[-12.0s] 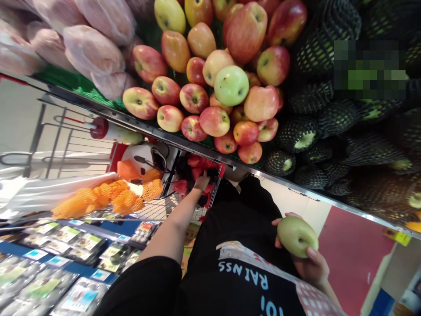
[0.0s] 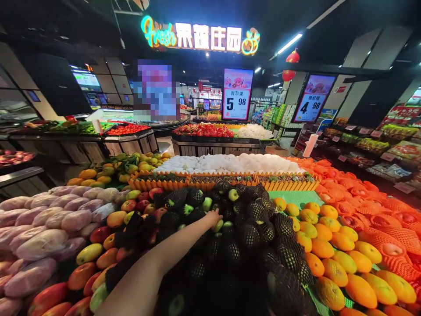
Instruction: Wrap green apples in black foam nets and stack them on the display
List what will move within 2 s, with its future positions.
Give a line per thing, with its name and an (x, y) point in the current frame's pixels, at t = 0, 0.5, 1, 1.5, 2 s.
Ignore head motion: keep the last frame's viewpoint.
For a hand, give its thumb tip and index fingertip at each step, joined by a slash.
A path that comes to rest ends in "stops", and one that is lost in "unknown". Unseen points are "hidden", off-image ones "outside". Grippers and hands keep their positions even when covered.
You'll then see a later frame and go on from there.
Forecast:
green apple: (218, 224) (214, 212) (146, 253) (143, 279) (229, 299)
left hand: (222, 226)/(221, 219) (206, 221)/(216, 205) (143, 262)/(138, 240) (148, 294)/(134, 265) (166, 278)/(166, 251)

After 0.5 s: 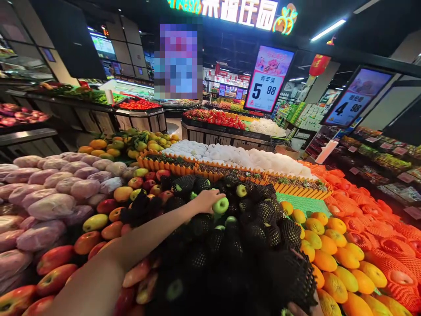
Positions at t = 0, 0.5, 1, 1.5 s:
green apple: (220, 205) (152, 237) (147, 262) (230, 297)
left hand: (212, 212)/(224, 198) (149, 246)/(146, 224) (151, 278)/(140, 247) (170, 267)/(172, 238)

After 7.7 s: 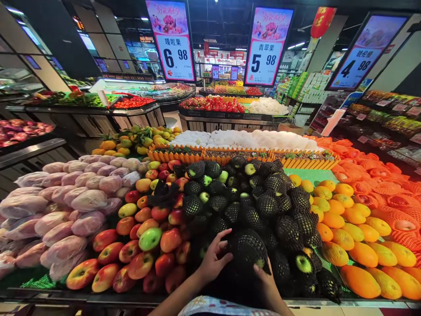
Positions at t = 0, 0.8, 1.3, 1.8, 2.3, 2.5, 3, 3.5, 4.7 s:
green apple: (249, 257) (253, 265) (244, 262) (254, 176) hidden hidden hidden hidden hidden
green apple: (205, 197) hidden hidden hidden (208, 186) (208, 194) (225, 238) (220, 264) (240, 239)
black foam net: (246, 255) (250, 264) (241, 261) (253, 176) hidden hidden hidden hidden hidden
black foam net: (163, 194) (163, 194) (163, 194) (163, 194) (163, 194) (163, 194) (163, 194) (167, 197) (244, 244)
left hand: (234, 255)/(233, 231) (207, 201)/(209, 196) (206, 198)/(209, 196) (205, 198)/(210, 191) (212, 193)/(206, 181) (215, 201)/(206, 186) (202, 220)/(200, 206) (160, 208)/(161, 201) (221, 242)/(232, 238)

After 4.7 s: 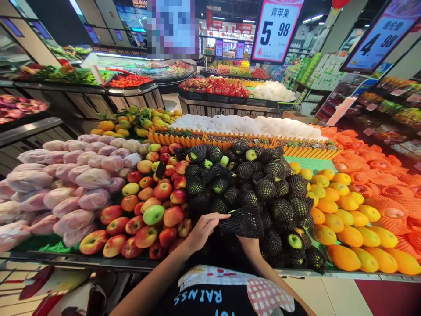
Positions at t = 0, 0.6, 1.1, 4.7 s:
green apple: (238, 218) (238, 221) hidden (230, 230)
black foam net: (242, 222) (208, 209) (242, 249) (239, 236)
left hand: (220, 218)/(231, 216) (200, 205)/(192, 194) (240, 241)/(239, 213) (231, 239)/(238, 222)

